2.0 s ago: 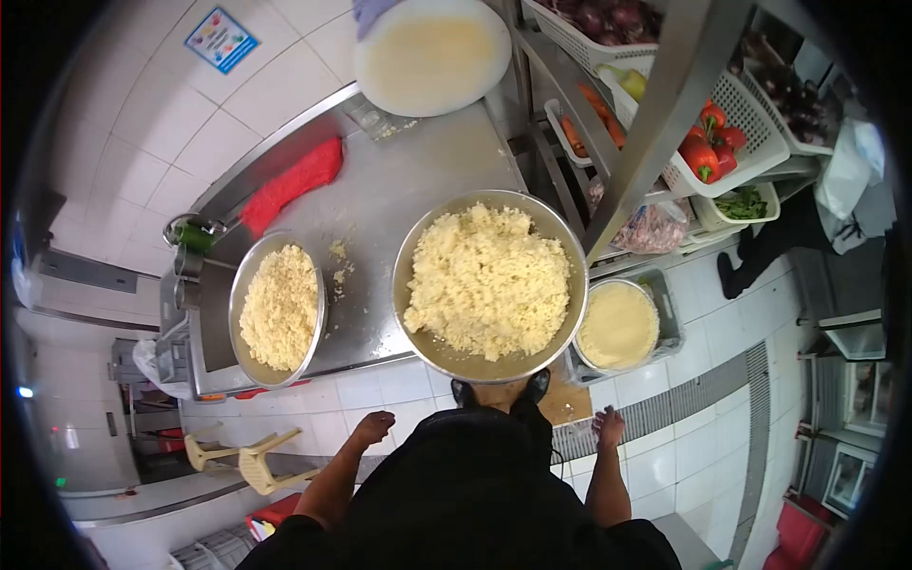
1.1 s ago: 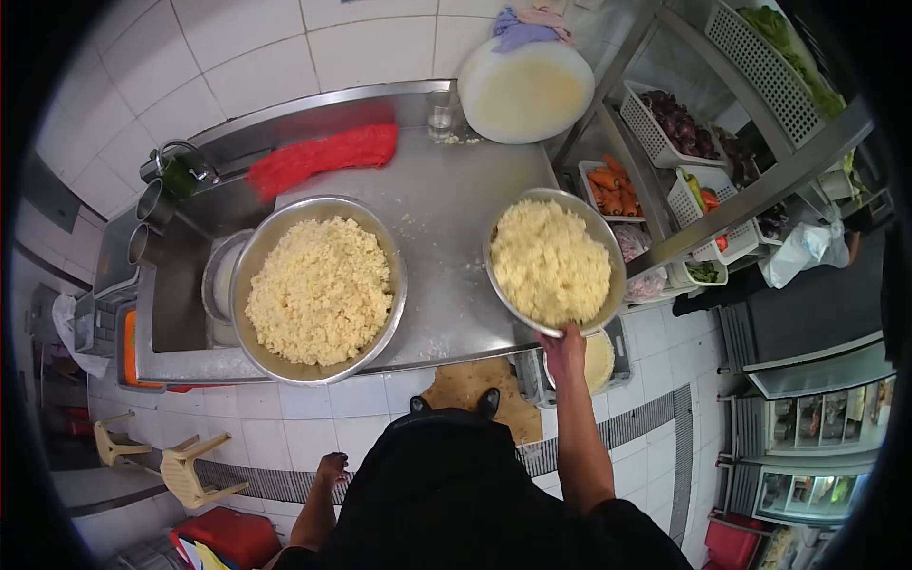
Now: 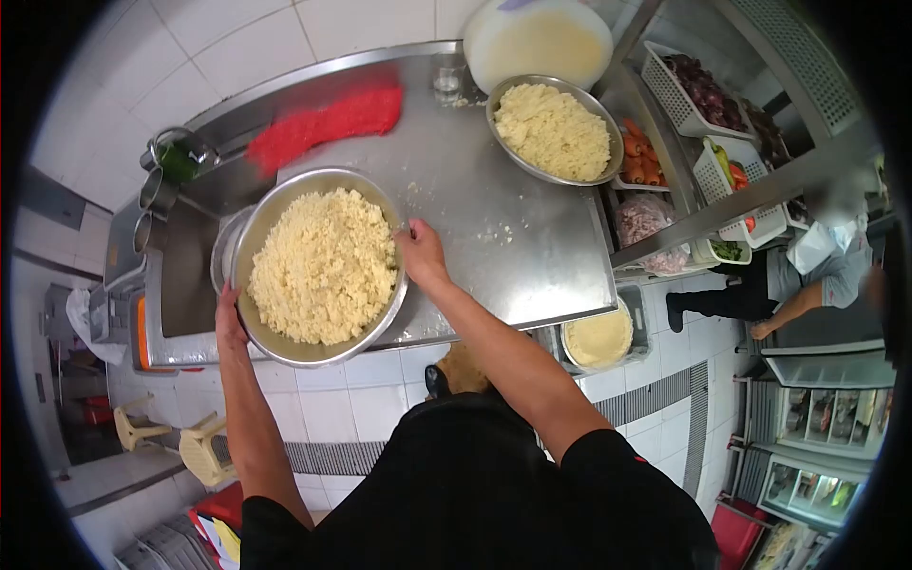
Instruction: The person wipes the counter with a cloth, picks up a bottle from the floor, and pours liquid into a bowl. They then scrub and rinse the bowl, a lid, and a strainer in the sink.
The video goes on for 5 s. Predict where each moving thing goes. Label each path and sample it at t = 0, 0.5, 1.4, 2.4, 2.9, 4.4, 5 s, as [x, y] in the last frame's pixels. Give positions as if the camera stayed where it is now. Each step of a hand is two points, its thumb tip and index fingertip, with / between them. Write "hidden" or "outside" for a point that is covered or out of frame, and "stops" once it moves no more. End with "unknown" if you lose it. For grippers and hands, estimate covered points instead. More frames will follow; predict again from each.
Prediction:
large steel bowl of chopped yellow food: [321, 266] [498, 270] [587, 270] stops
pink cloth: outside outside outside outside outside [470, 206] [471, 165]
left hand: [238, 284]/[242, 267] [413, 274]/[405, 258] [444, 336]/[454, 337] [294, 249]/[298, 245] [262, 314]/[266, 310] [440, 109]/[421, 90] [443, 85]/[417, 73]
right hand: [398, 230]/[401, 231] [593, 251]/[587, 254] [610, 422]/[604, 427] [562, 121]/[571, 127] outside [464, 137]/[486, 121] [470, 104]/[483, 93]

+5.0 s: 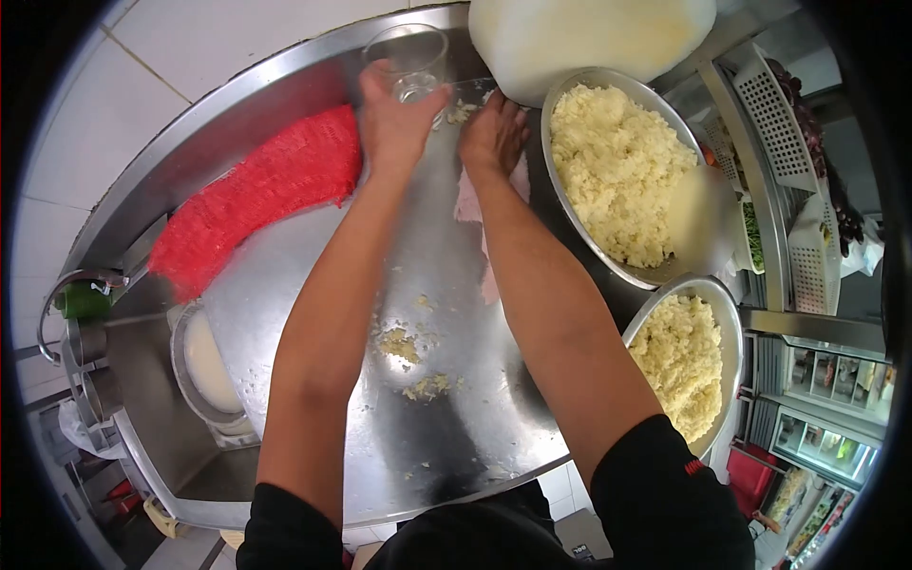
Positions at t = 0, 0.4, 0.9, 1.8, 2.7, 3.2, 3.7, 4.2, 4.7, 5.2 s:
pink cloth: [482, 197] [466, 163] [463, 172] [439, 274] [262, 286] [259, 244] [215, 271] [263, 332] [507, 409] [331, 409]
clear drinking glass: [409, 71] [271, 156] [271, 138] [415, 99] stops
red mesh bag: [254, 192] [254, 192] [254, 192] [240, 206] [124, 206] [100, 229] [108, 217] [248, 199] [258, 199] [258, 199]
left hand: [443, 93]/[383, 70] [307, 166]/[261, 143] [303, 150]/[255, 123] [267, 220]/[254, 188] [61, 216]/[74, 199] [44, 244]/[55, 228] [54, 231]/[63, 213] [234, 198]/[239, 176] [520, 398]/[522, 392] [375, 435]/[369, 431]
right hand: [481, 111]/[501, 89] [442, 105]/[443, 85] [398, 120]/[390, 112] [379, 220]/[388, 183] [207, 253]/[212, 231] [277, 147]/[289, 144] [202, 242]/[195, 225] [306, 256]/[295, 248] [576, 259]/[567, 231] [330, 336]/[332, 300]

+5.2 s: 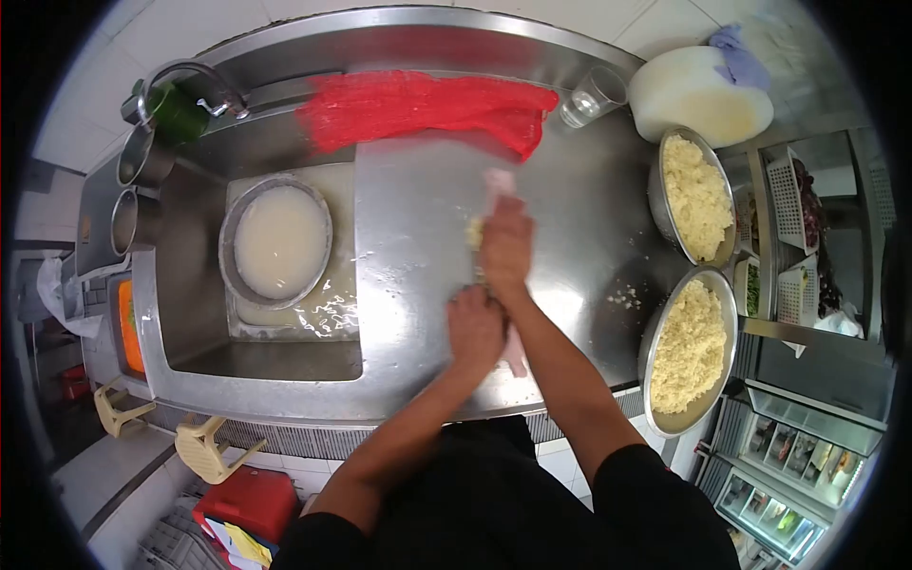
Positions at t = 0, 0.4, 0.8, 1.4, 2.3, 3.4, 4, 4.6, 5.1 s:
pink cloth: [503, 264] [261, 253] [505, 206] [635, 247] [440, 215] [277, 206] [619, 310] [439, 379] [392, 304]
left hand: [494, 316]/[490, 311] [281, 280]/[277, 265] [479, 220]/[472, 171] [659, 270]/[658, 244] [430, 208]/[444, 186] [287, 222]/[283, 213] [634, 356]/[642, 323] [437, 408]/[432, 381] [385, 313]/[376, 280]
right hand: [486, 222]/[497, 198] [266, 211]/[267, 194] [564, 286]/[571, 271] [536, 519]/[532, 517] [565, 478]/[561, 475] [562, 466]/[558, 462] [567, 501]/[564, 496] [566, 476]/[561, 471] [601, 462]/[597, 457]

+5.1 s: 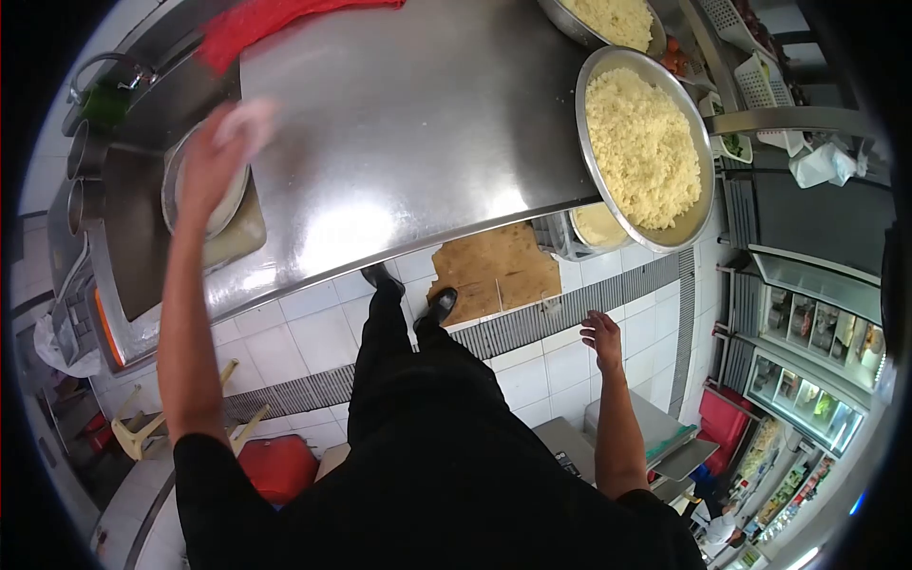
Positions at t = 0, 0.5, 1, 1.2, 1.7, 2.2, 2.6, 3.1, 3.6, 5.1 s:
pink cloth: [248, 125] [546, 77] [191, 174] [210, 83] [437, 60] [299, 32] [538, 98] [497, 193] [162, 323] [153, 130]
left hand: [237, 131]/[232, 111] [573, 105]/[574, 83] [197, 158]/[189, 156] [211, 89]/[197, 88] [429, 72]/[423, 57] [302, 37]/[298, 37] [567, 129]/[576, 107] [517, 219]/[522, 204] [175, 322]/[162, 316] [134, 149]/[138, 145]
right hand: [592, 317]/[587, 314] [572, 391]/[568, 391] [562, 337]/[557, 338] [566, 347]/[561, 348] [555, 368]/[552, 366] [563, 344]/[558, 345] [564, 373]/[559, 374] [568, 368]/[562, 367] [548, 323]/[543, 322] [176, 112]/[179, 117]

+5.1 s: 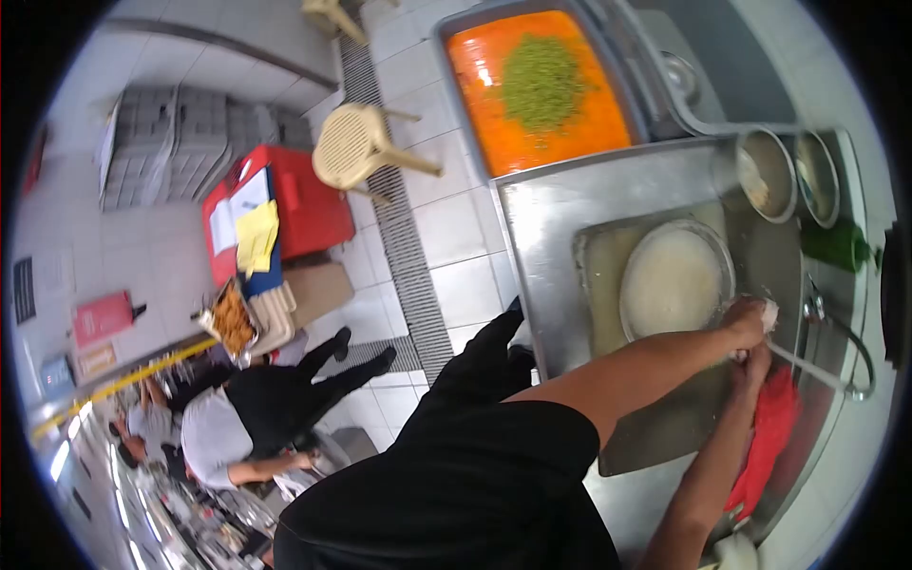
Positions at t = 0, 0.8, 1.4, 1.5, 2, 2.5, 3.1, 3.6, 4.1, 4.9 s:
pink cloth: [762, 315] [795, 333] [775, 329] [779, 333] [798, 349] [798, 364] [789, 369] [813, 362] [789, 358] [763, 329]
left hand: [762, 325]/[761, 317] [773, 327]/[775, 320] [773, 272]/[773, 271] [788, 275]/[784, 272] [844, 340]/[840, 333] [828, 364]/[833, 351] [795, 356]/[805, 340] [794, 383]/[807, 365] [790, 348]/[796, 350] [759, 358]/[755, 351]
right hand: [759, 333]/[753, 322] [815, 343]/[814, 323] [823, 345]/[815, 337] [820, 347]/[811, 341] [815, 365]/[807, 360] [815, 372]/[813, 360] [782, 382]/[799, 371] [821, 391]/[827, 364] [773, 364]/[780, 357] [761, 339]/[769, 325]

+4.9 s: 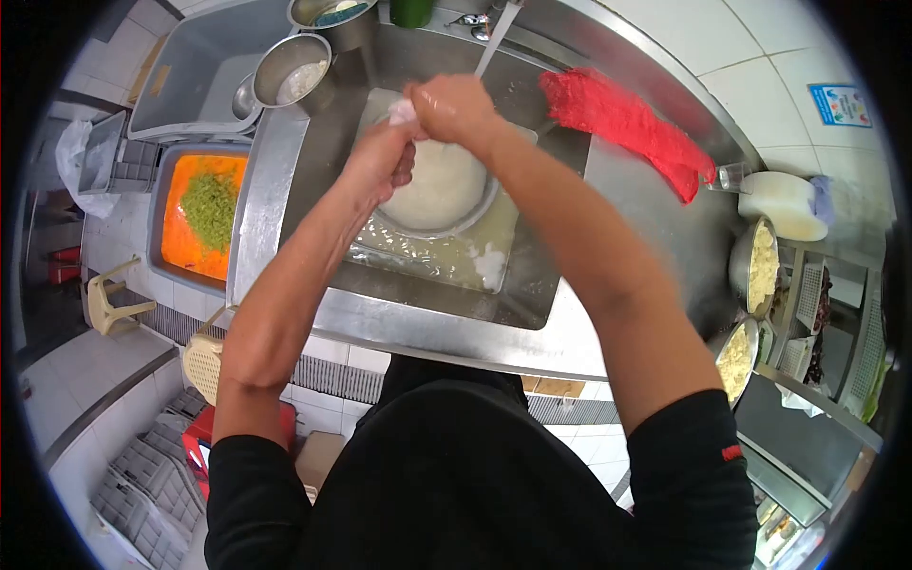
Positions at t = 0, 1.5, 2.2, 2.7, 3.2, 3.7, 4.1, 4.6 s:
pink cloth: [405, 115] [454, 63] [465, 63] [487, 106] [494, 103] [563, 159] [587, 177] [627, 178]
left hand: [426, 129]/[415, 134] [459, 31]/[454, 31] [481, 10]/[478, 10] [472, 100]/[467, 76] [517, 150]/[514, 122] [566, 168]/[564, 134] [588, 217]/[587, 179] [614, 185]/[642, 137]
right hand: [426, 116]/[422, 101] [455, 51]/[458, 45] [469, 44]/[469, 41] [516, 116]/[529, 107] [527, 114]/[513, 91] [563, 190]/[566, 155] [604, 177]/[592, 151] [637, 153]/[587, 166]

